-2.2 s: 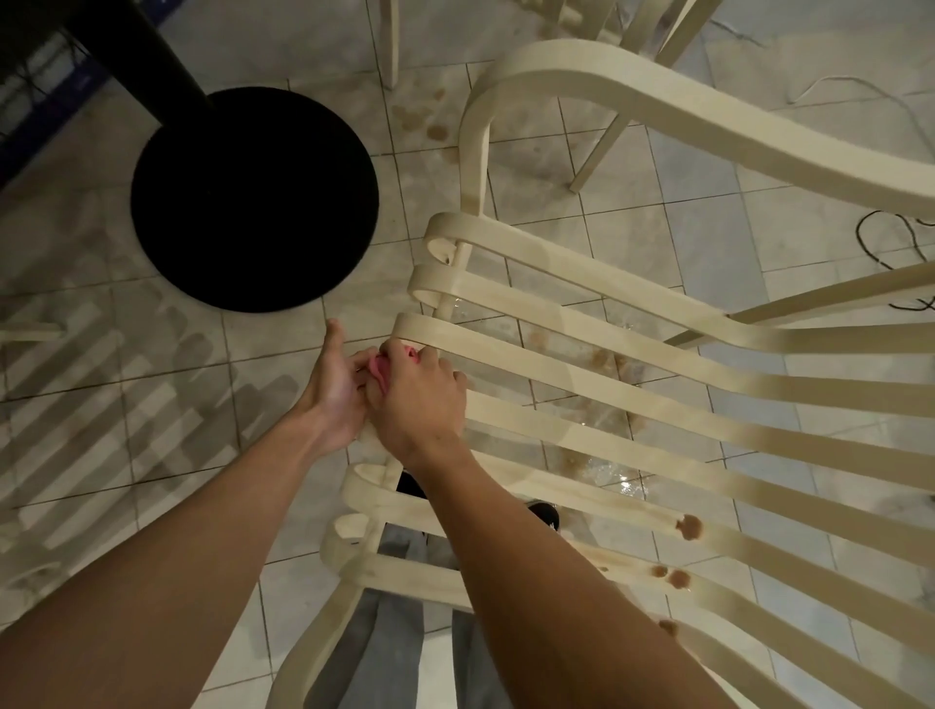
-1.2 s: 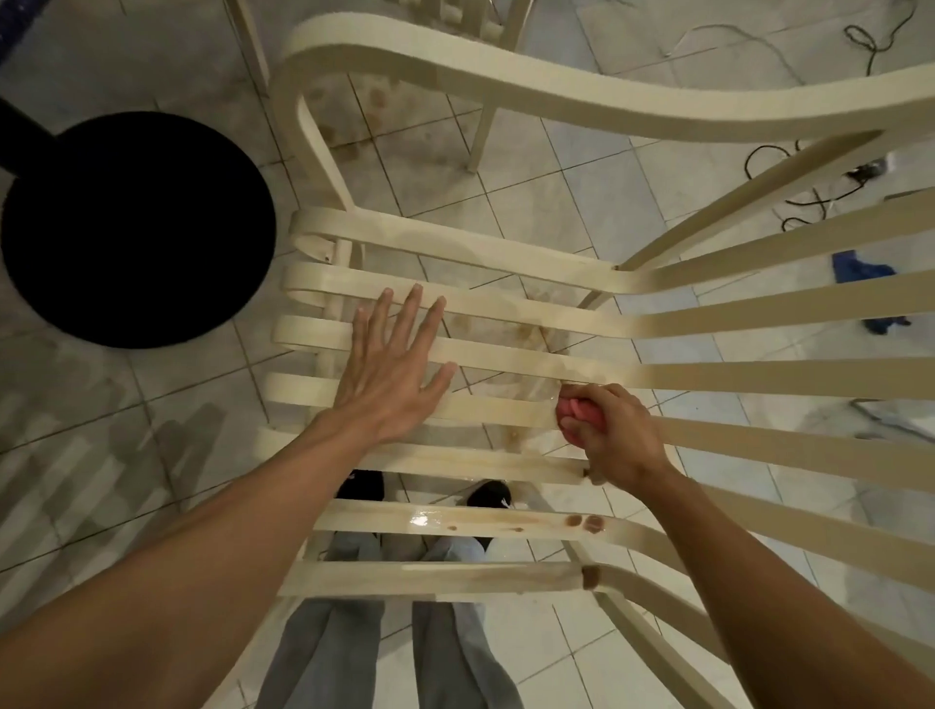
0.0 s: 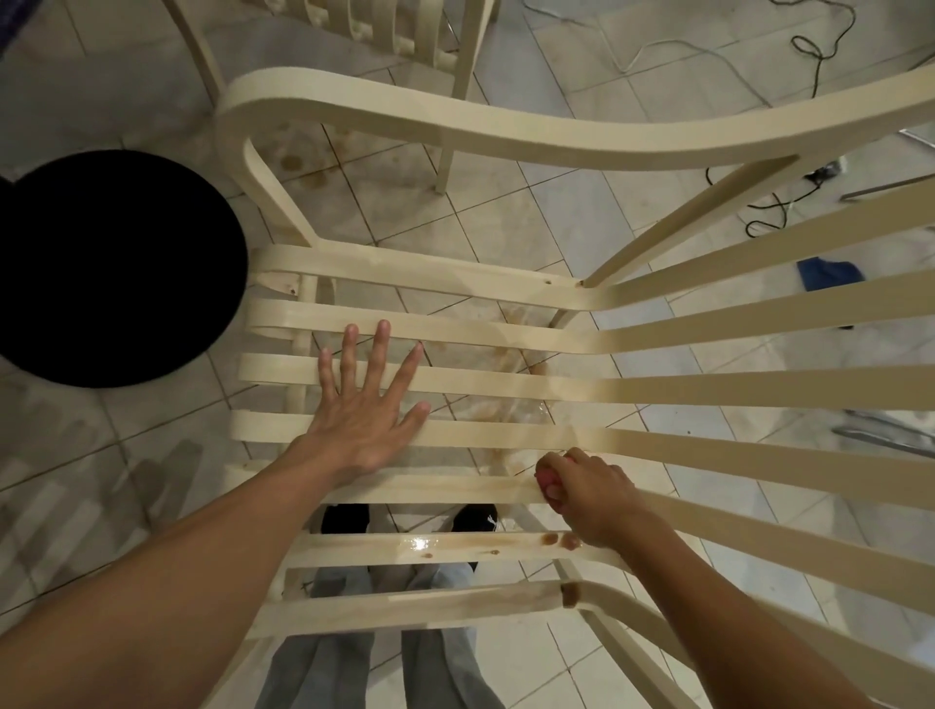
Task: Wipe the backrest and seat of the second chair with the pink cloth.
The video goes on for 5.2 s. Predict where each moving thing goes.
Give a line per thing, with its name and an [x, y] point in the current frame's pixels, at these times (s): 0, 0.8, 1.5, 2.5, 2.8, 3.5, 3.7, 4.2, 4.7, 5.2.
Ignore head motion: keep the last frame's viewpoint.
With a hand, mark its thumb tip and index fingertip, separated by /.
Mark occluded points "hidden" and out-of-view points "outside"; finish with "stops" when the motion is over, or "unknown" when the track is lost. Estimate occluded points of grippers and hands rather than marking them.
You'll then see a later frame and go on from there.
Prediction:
pink cloth: [552, 481] [562, 483] [519, 477] [529, 477] [440, 475] [548, 479] [507, 477] [451, 482] [548, 480] [484, 472]
right hand: [556, 493]/[540, 477] [573, 497]/[568, 467] [513, 490]/[504, 470] [522, 488]/[518, 468] [430, 481]/[430, 470] [541, 488]/[542, 472] [496, 482]/[495, 471] [435, 480]/[439, 462] [551, 486]/[545, 473] [475, 485]/[472, 471]

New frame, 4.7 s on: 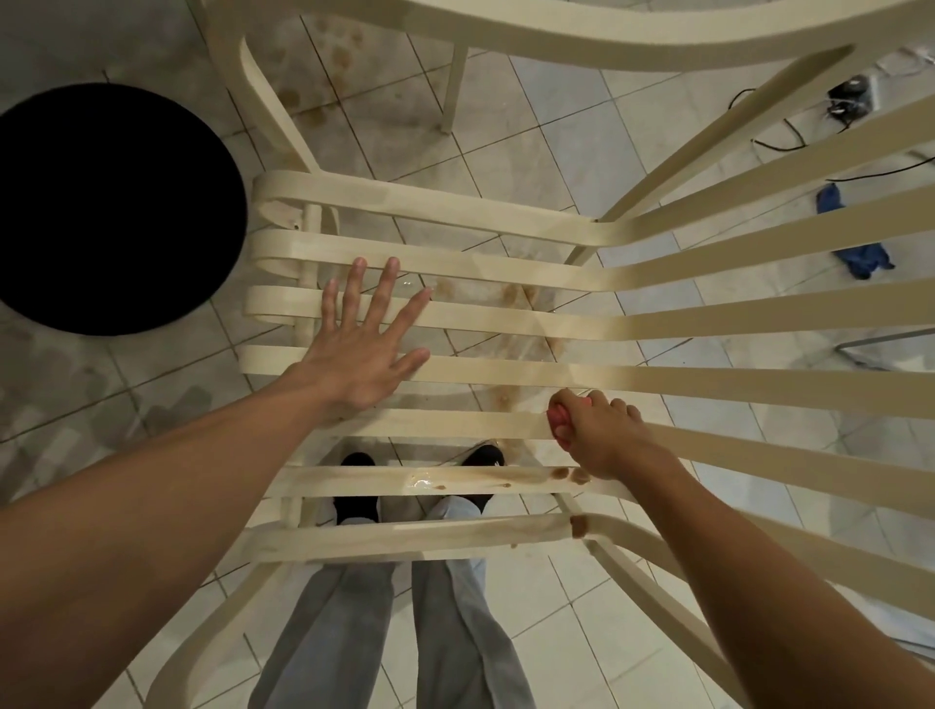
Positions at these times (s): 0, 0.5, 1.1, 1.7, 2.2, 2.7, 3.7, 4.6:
pink cloth: [561, 420] [497, 410] [427, 419] [375, 418] [290, 408] [270, 412] [362, 422] [560, 419]
left hand: [428, 348]/[424, 284] [427, 347]/[426, 284] [314, 320]/[264, 260] [277, 329]/[236, 321] [245, 324]/[295, 343] [186, 331]/[250, 344] [222, 326]/[262, 335] [434, 385]/[418, 325]
right hand: [564, 425]/[558, 413] [488, 423]/[485, 411] [410, 422]/[415, 398] [357, 418]/[361, 401] [273, 411]/[288, 400] [246, 417]/[259, 393] [345, 421]/[357, 400] [560, 420]/[552, 407]

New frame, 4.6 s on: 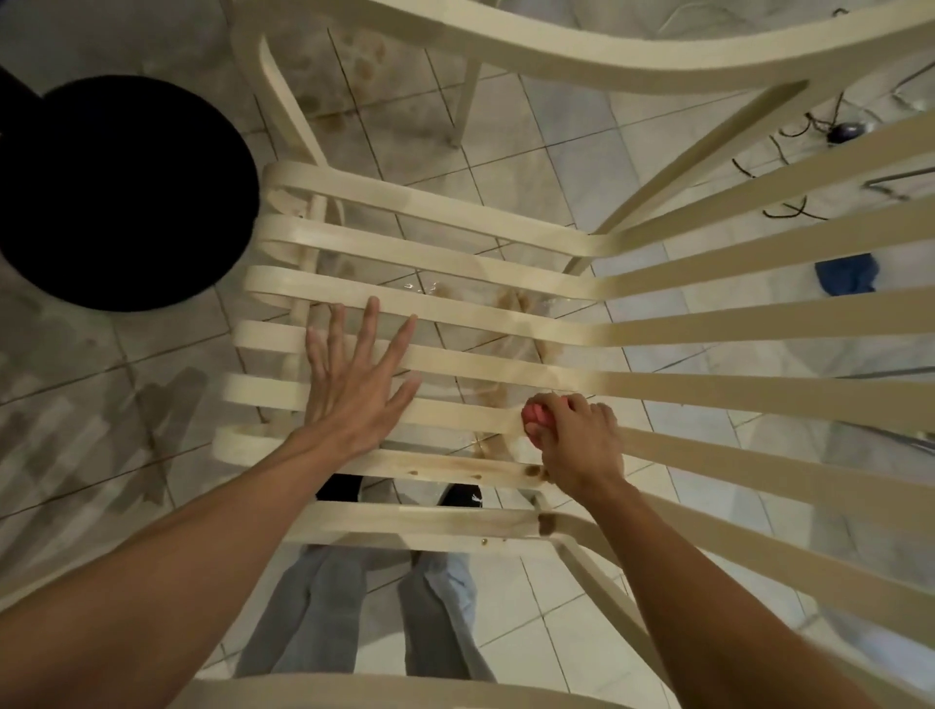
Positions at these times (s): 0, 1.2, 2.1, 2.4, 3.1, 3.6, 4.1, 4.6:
pink cloth: [538, 418] [554, 471] [522, 468] [540, 466] [474, 468] [525, 474] [441, 464] [513, 462]
left hand: [417, 373]/[407, 315] [429, 391]/[414, 323] stops
right hand: [537, 418]/[531, 406] [561, 476]/[554, 463] [516, 473]/[518, 459] [547, 514]/[541, 463] [460, 477]/[456, 451] [529, 481]/[515, 478] [436, 463]/[432, 453] [514, 465]/[511, 457]

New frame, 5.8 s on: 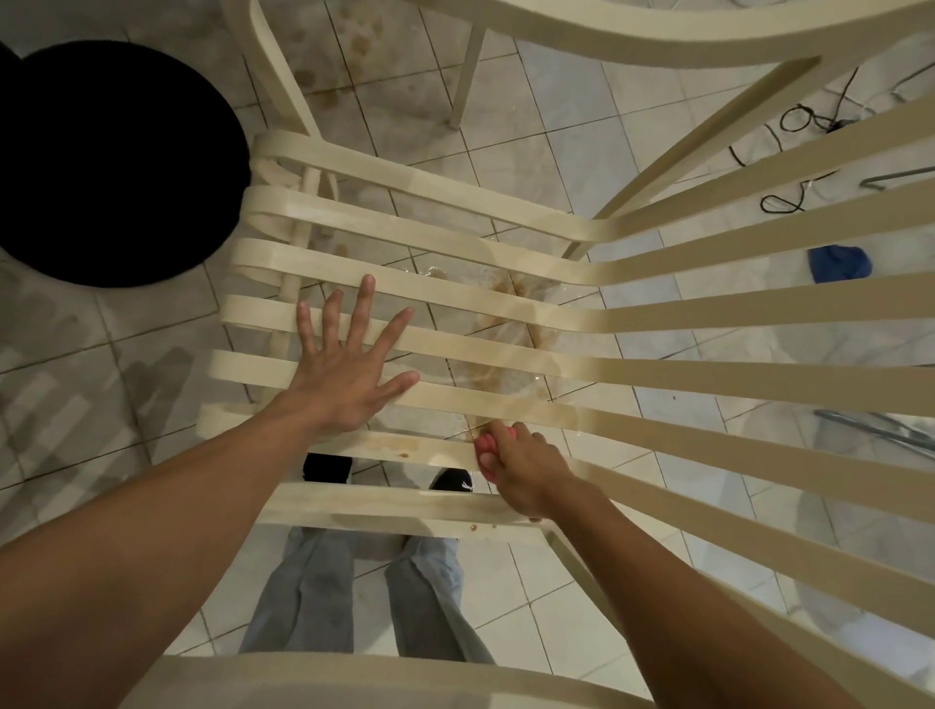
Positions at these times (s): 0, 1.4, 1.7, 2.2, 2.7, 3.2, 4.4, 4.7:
pink cloth: [488, 449] [388, 440] [354, 435] [248, 418] [295, 426] [206, 411] [529, 457] [529, 456]
left hand: [418, 370]/[407, 303] [210, 364]/[213, 350] [202, 370]/[214, 353] [173, 350]/[217, 348] [159, 355]/[212, 352] [132, 356]/[209, 360] [219, 346]/[196, 324] [389, 393]/[388, 335]
right hand: [484, 452]/[484, 441] [371, 444]/[377, 423] [339, 435]/[351, 426] [234, 412]/[252, 416] [273, 435]/[291, 418] [188, 418]/[215, 410] [524, 473]/[525, 446] [527, 461]/[515, 449]

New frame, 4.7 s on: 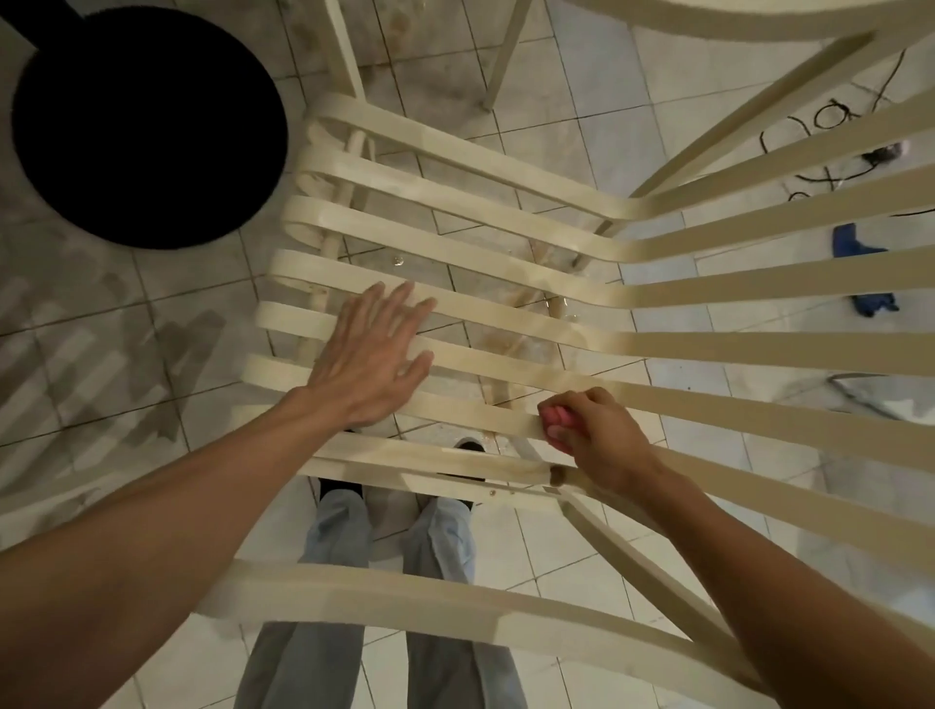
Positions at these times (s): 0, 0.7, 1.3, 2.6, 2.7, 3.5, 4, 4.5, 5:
pink cloth: [558, 421] [557, 474] [496, 466] [535, 467] [519, 466] [548, 473] [547, 466] [406, 449] [394, 448]
left hand: [431, 350]/[431, 295] [438, 374]/[441, 318] [448, 380]/[450, 321] [448, 380]/[452, 322] [447, 380]/[453, 322] [445, 378]/[452, 325] [450, 373]/[452, 321] [308, 317]/[312, 278] [234, 350]/[255, 358]
right hand: [556, 426]/[545, 414] [566, 486]/[559, 468] [498, 475]/[485, 451] [547, 482]/[538, 466] [527, 477]/[520, 466] [544, 472]/[547, 466] [556, 478]/[545, 469] [397, 452]/[391, 431] [381, 446]/[386, 437]

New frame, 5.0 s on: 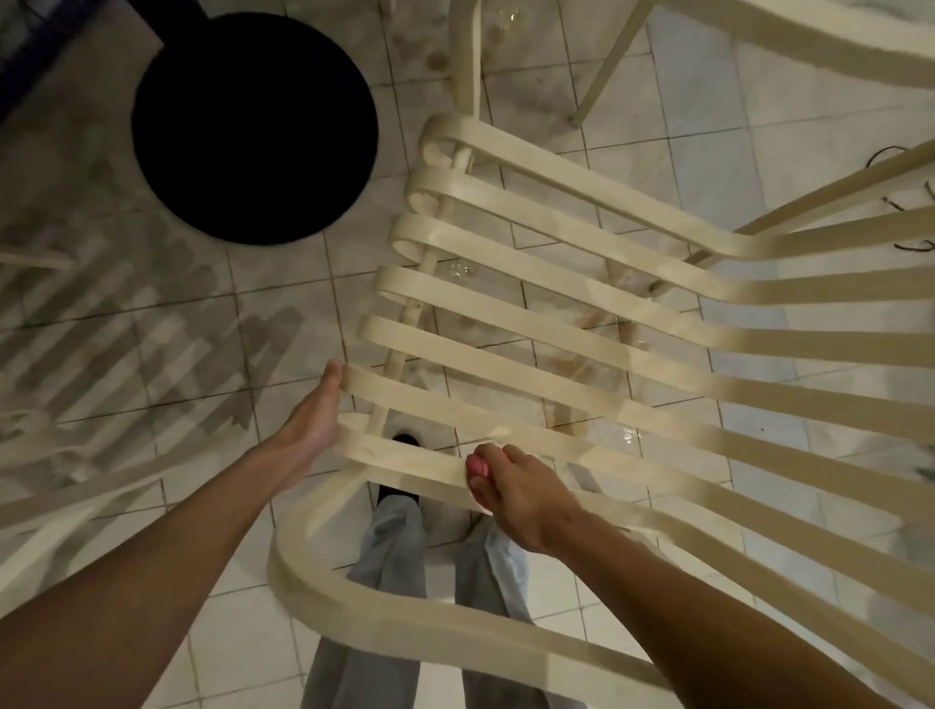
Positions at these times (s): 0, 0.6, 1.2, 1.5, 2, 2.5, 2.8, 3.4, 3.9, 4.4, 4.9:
pink cloth: [481, 474] [334, 428] [531, 483] [624, 507] [682, 514] outside outside [588, 524] [556, 511] [525, 549] outside
left hand: [336, 360]/[347, 367] [306, 354]/[343, 361] [334, 353]/[348, 359] [343, 357]/[348, 363] [403, 391]/[381, 361] outside/[637, 655] outside [484, 542]/[481, 491] [491, 544]/[481, 488] [489, 571]/[484, 522] outside
right hand: [470, 471]/[471, 460] [336, 430]/[347, 419] [525, 492]/[525, 471] [623, 516]/[620, 507] [685, 492]/[679, 478] outside outside [585, 531]/[580, 517] [555, 520]/[544, 508] [519, 557]/[510, 537] outside

